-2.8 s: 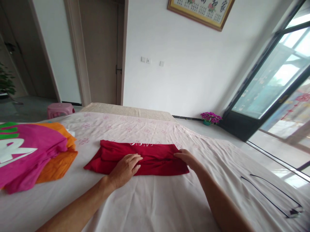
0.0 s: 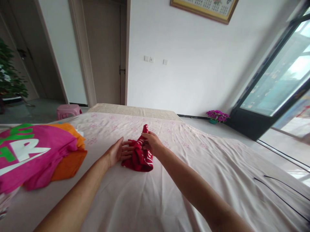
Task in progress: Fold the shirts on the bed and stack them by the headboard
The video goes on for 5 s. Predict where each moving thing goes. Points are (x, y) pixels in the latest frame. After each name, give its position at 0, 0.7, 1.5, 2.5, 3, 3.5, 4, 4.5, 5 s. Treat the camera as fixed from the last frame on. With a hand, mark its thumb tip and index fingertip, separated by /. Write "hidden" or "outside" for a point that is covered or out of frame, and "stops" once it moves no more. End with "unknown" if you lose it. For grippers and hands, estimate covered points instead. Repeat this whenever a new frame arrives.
left hand: (126, 138)/(133, 143) (124, 152)/(124, 145) (145, 160)/(141, 146) (127, 152)/(123, 140) (152, 173)/(148, 162) (132, 144)/(128, 143) (128, 149)/(125, 142) (143, 153)/(140, 143) (135, 157)/(129, 146)
right hand: (143, 134)/(144, 134) (143, 155)/(137, 152) (148, 138)/(148, 138) (147, 153)/(150, 147) (153, 140)/(149, 130) (159, 145)/(159, 144) (156, 147)/(158, 143) (147, 153)/(144, 148) (156, 148)/(156, 143)

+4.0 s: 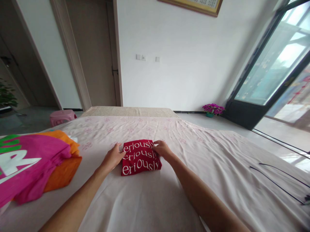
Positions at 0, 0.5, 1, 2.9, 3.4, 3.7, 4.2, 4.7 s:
red shirt with white lettering: (140, 157) (140, 157) (141, 157) (160, 131) (171, 131) (177, 132) stops
left hand: (123, 151)/(121, 144) (139, 154)/(136, 144) (131, 159)/(125, 148) (121, 153)/(117, 145) (122, 154)/(118, 145) (122, 154)/(118, 145) (122, 154)/(119, 146) (121, 155)/(122, 148)
right hand: (153, 146)/(154, 142) (143, 154)/(140, 149) (152, 148)/(152, 143) (167, 128)/(166, 127) unknown

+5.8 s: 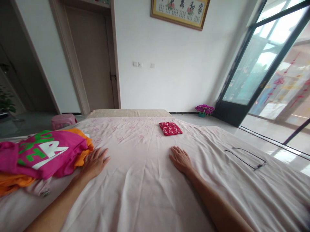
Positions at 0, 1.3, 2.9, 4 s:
pink shirt with green and white print: (45, 153) (45, 153) (39, 157) (124, 160)
left hand: (107, 158)/(106, 150) (106, 158)/(106, 151) (24, 152)/(3, 157) (108, 151)/(108, 146)
right hand: (171, 155)/(172, 148) (172, 155)/(172, 149) (173, 154)/(173, 149) (158, 150)/(154, 143)

